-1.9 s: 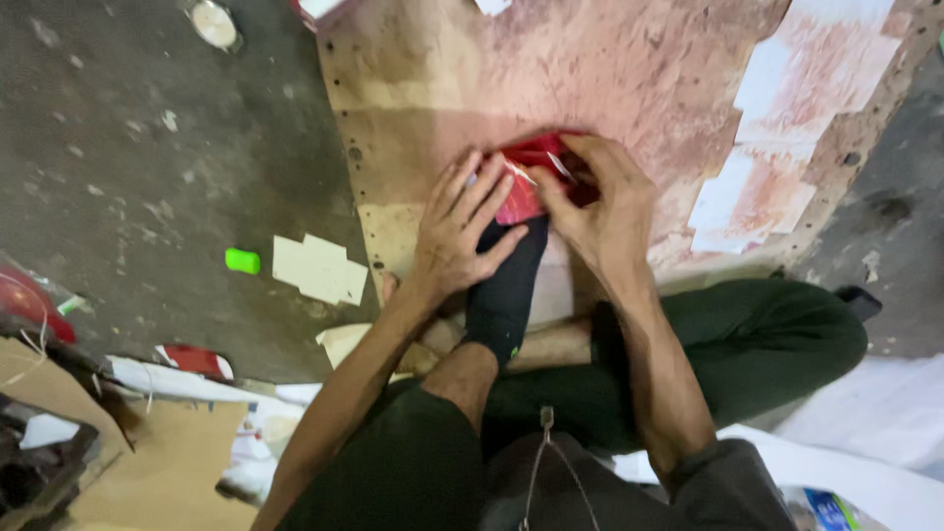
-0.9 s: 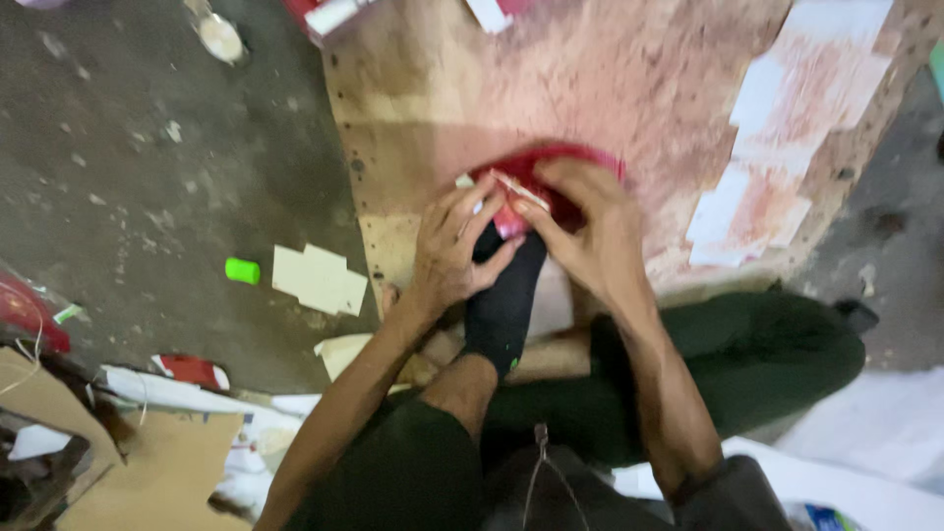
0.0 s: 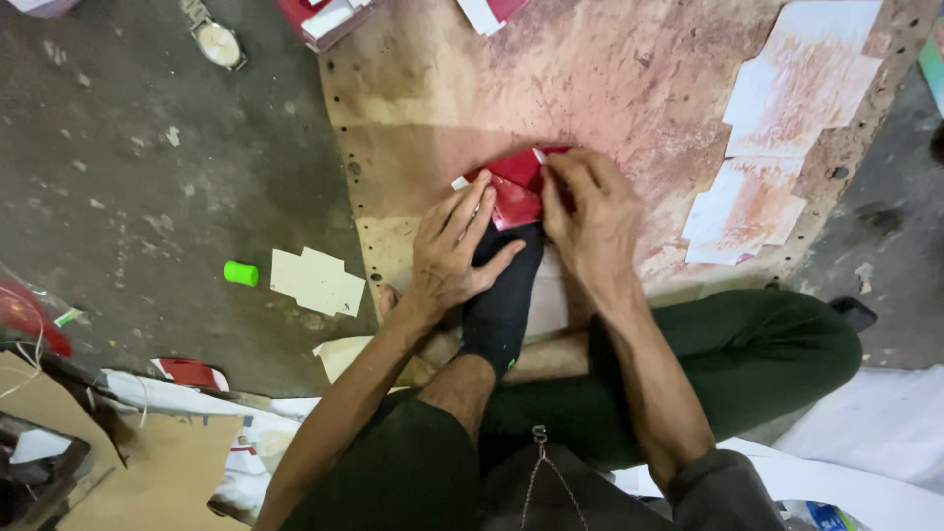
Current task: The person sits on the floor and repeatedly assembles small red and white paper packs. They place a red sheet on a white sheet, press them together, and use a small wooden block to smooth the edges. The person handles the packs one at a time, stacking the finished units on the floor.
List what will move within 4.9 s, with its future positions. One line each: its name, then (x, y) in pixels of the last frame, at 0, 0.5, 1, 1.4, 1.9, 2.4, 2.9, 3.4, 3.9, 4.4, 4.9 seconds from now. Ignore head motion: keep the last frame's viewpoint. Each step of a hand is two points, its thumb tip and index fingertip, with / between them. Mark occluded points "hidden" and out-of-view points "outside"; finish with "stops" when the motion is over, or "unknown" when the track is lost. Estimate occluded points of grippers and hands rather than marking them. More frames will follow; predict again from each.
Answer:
stack of red and white paper pack blanks: (519, 183) (515, 177) (514, 171) (571, 176) (618, 311) (618, 311) (618, 311) (618, 311) (618, 311) hidden hidden
stack of red and white paper pack blanks: (493, 13) (493, 13) (493, 13) (493, 13) (493, 13) outside (535, 250) (560, 266) (565, 200) (574, 209) (559, 218)
left hand: (516, 234)/(491, 182) (513, 234)/(490, 184) (502, 222)/(474, 177) (544, 240)/(553, 174) (594, 197)/(605, 139) outside (527, 216)/(528, 178) (539, 227)/(552, 185) (519, 184)/(554, 146) (509, 229)/(543, 195) (525, 255)/(535, 209)
right hand: (534, 174)/(545, 152) (523, 177)/(536, 153) (523, 176)/(533, 150) (565, 195)/(570, 153) (639, 161)/(669, 126) outside (555, 224)/(568, 218) (559, 214)/(570, 212) (577, 249)/(572, 204) (639, 187)/(647, 165) (590, 194)/(610, 175)

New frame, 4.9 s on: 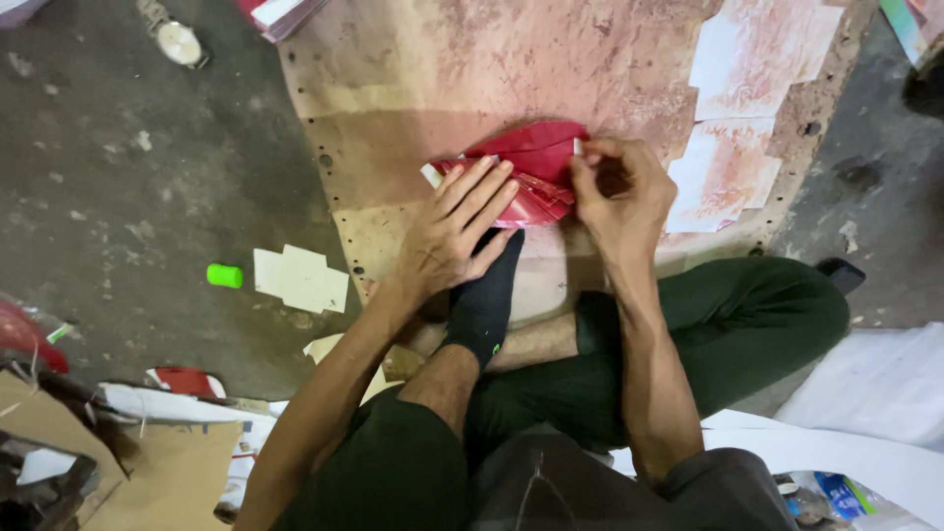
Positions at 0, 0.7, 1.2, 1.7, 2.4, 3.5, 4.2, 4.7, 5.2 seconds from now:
stack of red and white paper pack blanks: (525, 174) (524, 173) (532, 160) (527, 165) (520, 142) (511, 137) (503, 171) (490, 160) (486, 138)
left hand: (506, 226)/(510, 176) (513, 225)/(510, 173) (512, 222)/(507, 168) (518, 217)/(510, 160) (512, 222)/(503, 167) (511, 202)/(499, 143) (498, 213)/(491, 160) (493, 213)/(481, 160) (494, 211)/(479, 158)
right hand: (565, 157)/(584, 136) (554, 158)/(575, 139) (556, 153)/(577, 131) (563, 147)/(583, 123) (538, 167)/(564, 141) (531, 160)/(546, 142) (541, 146)/(562, 128) (529, 154)/(540, 133) (513, 157)/(536, 129)

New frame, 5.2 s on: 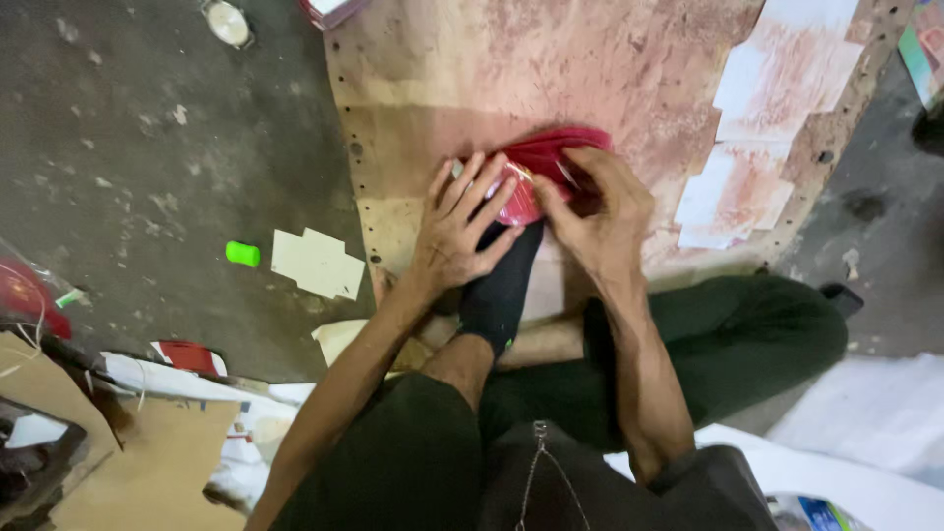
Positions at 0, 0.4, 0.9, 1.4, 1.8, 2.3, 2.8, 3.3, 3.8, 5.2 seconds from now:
left hand: (519, 240)/(512, 190) (519, 240)/(508, 189) (520, 231)/(510, 179) (517, 229)/(505, 178) (518, 227)/(502, 172) (521, 234)/(503, 185) (518, 228)/(498, 169) (519, 225)/(501, 171) (511, 224)/(491, 171) (510, 229)/(490, 178)
right hand: (546, 192)/(571, 169) (543, 185)/(566, 168) (548, 183)/(569, 157) (553, 171)/(568, 158) (545, 178)/(562, 151) (521, 199)/(555, 150) (537, 171)/(553, 145) (533, 170)/(553, 150) (522, 180)/(547, 147) (533, 172)/(547, 154)

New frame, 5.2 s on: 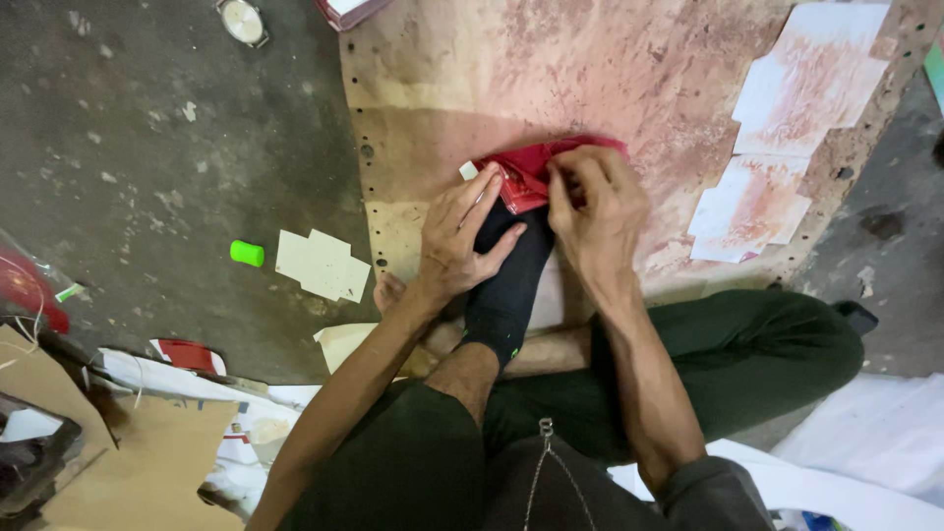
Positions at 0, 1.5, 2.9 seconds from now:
stack of red and white paper pack blanks: (531, 171) (535, 174) (528, 208)
left hand: (515, 227)/(495, 176) (505, 221)/(487, 173) (553, 198)/(565, 181)
right hand: (540, 170)/(555, 152) (520, 187)/(545, 151) (583, 177)/(594, 140)

